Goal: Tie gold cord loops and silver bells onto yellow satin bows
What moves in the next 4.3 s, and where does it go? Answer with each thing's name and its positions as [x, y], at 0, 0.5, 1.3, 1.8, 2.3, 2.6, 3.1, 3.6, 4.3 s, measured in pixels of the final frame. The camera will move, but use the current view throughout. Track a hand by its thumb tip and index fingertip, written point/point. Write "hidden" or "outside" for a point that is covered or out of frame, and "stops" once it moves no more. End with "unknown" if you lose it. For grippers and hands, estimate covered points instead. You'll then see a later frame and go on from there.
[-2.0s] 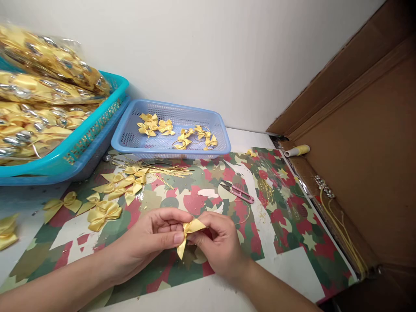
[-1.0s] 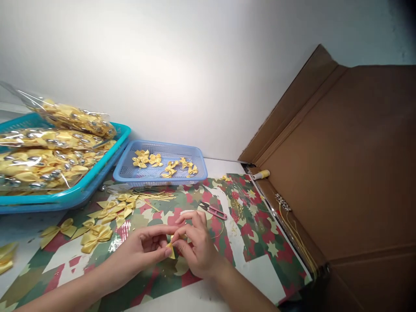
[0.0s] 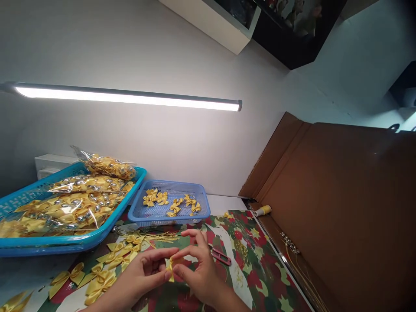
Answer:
sewing needle with thread: hidden [249, 192] [214, 233] [217, 226] [216, 234] [196, 242] [191, 239] [195, 210] [199, 212]
small silver bell: hidden hidden hidden hidden hidden hidden [160, 222] [191, 206] [196, 211]
right hand: [176, 270]/[172, 261] [239, 198]/[234, 205] [225, 214]/[225, 217] [220, 213]/[220, 218] [216, 222]/[217, 227] [198, 240]/[198, 243] [193, 239]/[195, 243] [202, 215]/[201, 220] [203, 215]/[200, 221]

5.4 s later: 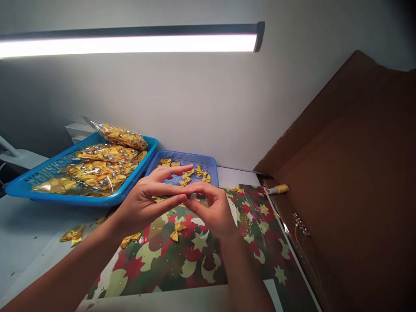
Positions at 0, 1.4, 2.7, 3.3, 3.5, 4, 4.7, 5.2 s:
yellow satin bow: [177, 229] [186, 214] [192, 190] [192, 190] [192, 190] [191, 188] [191, 192] [184, 184]
sewing needle with thread: hidden [204, 204] [193, 195] [192, 195] [192, 195] [192, 194] [188, 203] [187, 195]
left hand: [185, 195]/[193, 191] [182, 220]/[178, 217] [192, 196]/[182, 196] [192, 195]/[182, 196] [192, 195]/[183, 196] [193, 194]/[185, 196] [183, 204]/[183, 206] [179, 195]/[179, 198]
right hand: [181, 198]/[180, 196] [227, 191]/[223, 185] [195, 201]/[204, 202] [194, 201]/[202, 203] [195, 201]/[203, 203] [191, 206]/[196, 208] [190, 210]/[192, 219] [192, 205]/[190, 207]

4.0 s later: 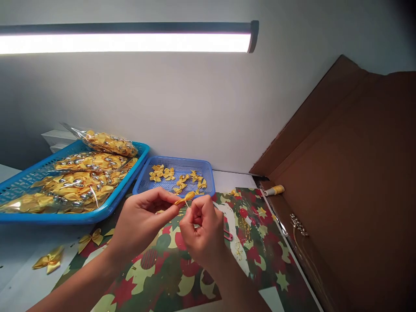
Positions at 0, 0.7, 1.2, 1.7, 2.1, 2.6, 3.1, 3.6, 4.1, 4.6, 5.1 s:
yellow satin bow: [186, 198] [186, 203] [178, 194] [182, 193] [188, 198] [192, 204] [185, 197] [187, 199] [188, 201] [189, 206] [191, 215]
sewing needle with thread: [187, 205] [183, 215] [182, 205] hidden hidden hidden hidden hidden hidden [206, 187] [251, 189]
left hand: [189, 204]/[179, 206] [178, 215]/[178, 219] [173, 207]/[173, 211] [177, 208]/[179, 211] [177, 206]/[179, 210] [184, 209]/[185, 216] [183, 201]/[185, 208] [179, 204]/[179, 216] [185, 200]/[187, 206] [182, 207]/[183, 217] [189, 216]/[188, 219]
right hand: [186, 217]/[193, 220] [186, 223]/[189, 233] [188, 217]/[186, 220] [186, 206]/[186, 200] [184, 211]/[191, 193] [187, 207]/[191, 209] [188, 194]/[186, 200] [183, 196]/[183, 200] [191, 194]/[190, 196] [214, 181]/[215, 183] [276, 177]/[273, 180]

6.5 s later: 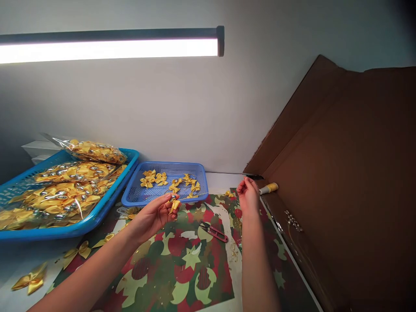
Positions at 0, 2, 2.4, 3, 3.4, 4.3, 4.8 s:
yellow satin bow: [174, 205] [183, 219] [183, 251] [182, 263] [181, 272] [188, 282] [188, 282]
small silver bell: [169, 205] [177, 220] hidden hidden hidden hidden hidden
left hand: [177, 196]/[177, 198] [181, 226]/[181, 218] [171, 258]/[181, 263] [179, 283]/[182, 289] [167, 293]/[186, 281] [148, 223]/[150, 231] [151, 223]/[150, 232]
right hand: [244, 173]/[245, 179] [254, 176]/[250, 175] unknown

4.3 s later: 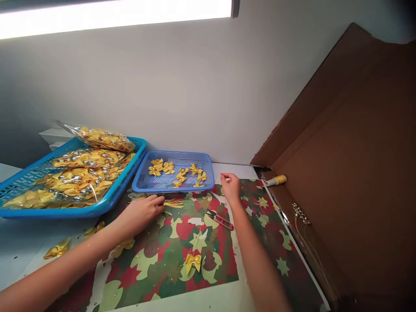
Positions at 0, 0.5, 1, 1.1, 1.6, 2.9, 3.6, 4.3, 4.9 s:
gold cord piece: hidden hidden [176, 206] [180, 207] [194, 215] [200, 242] [196, 257] [196, 265] [197, 265]
left hand: [157, 208]/[158, 215] [160, 209]/[159, 216] [162, 204]/[165, 209] [166, 204]/[171, 209] [175, 216]/[172, 223] [195, 243]/[196, 239] [197, 255]/[199, 249] [198, 260]/[200, 255] [193, 258]/[198, 260]
right hand: [221, 175]/[220, 174] [212, 193]/[207, 194] [178, 214]/[176, 209] [180, 212]/[179, 210] [211, 217]/[207, 222] [203, 247]/[206, 247] [199, 254]/[203, 255] [202, 256]/[196, 259] [199, 255]/[196, 258]

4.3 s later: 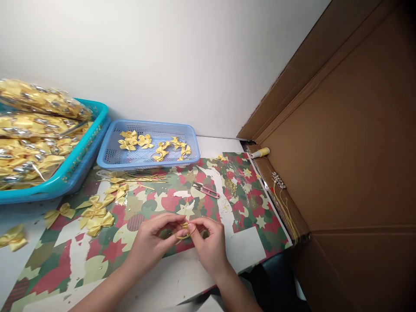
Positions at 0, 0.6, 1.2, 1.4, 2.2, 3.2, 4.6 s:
yellow satin bow: [183, 232] [183, 232] [183, 232] [183, 232] [183, 232] [183, 232] [192, 185]
gold cord piece: [183, 232] [184, 232] [183, 235] [183, 235] [181, 238] [184, 229] [192, 190]
left hand: [184, 228]/[187, 224] [179, 227]/[185, 228] [180, 228]/[186, 227] [180, 228]/[185, 228] [180, 227]/[183, 231] [184, 229]/[187, 227] [190, 186]/[185, 191]
right hand: [189, 224]/[183, 227] [186, 224]/[183, 226] [186, 223]/[183, 227] [185, 223]/[182, 226] [191, 227]/[183, 231] [188, 227]/[186, 233] [195, 188]/[195, 189]

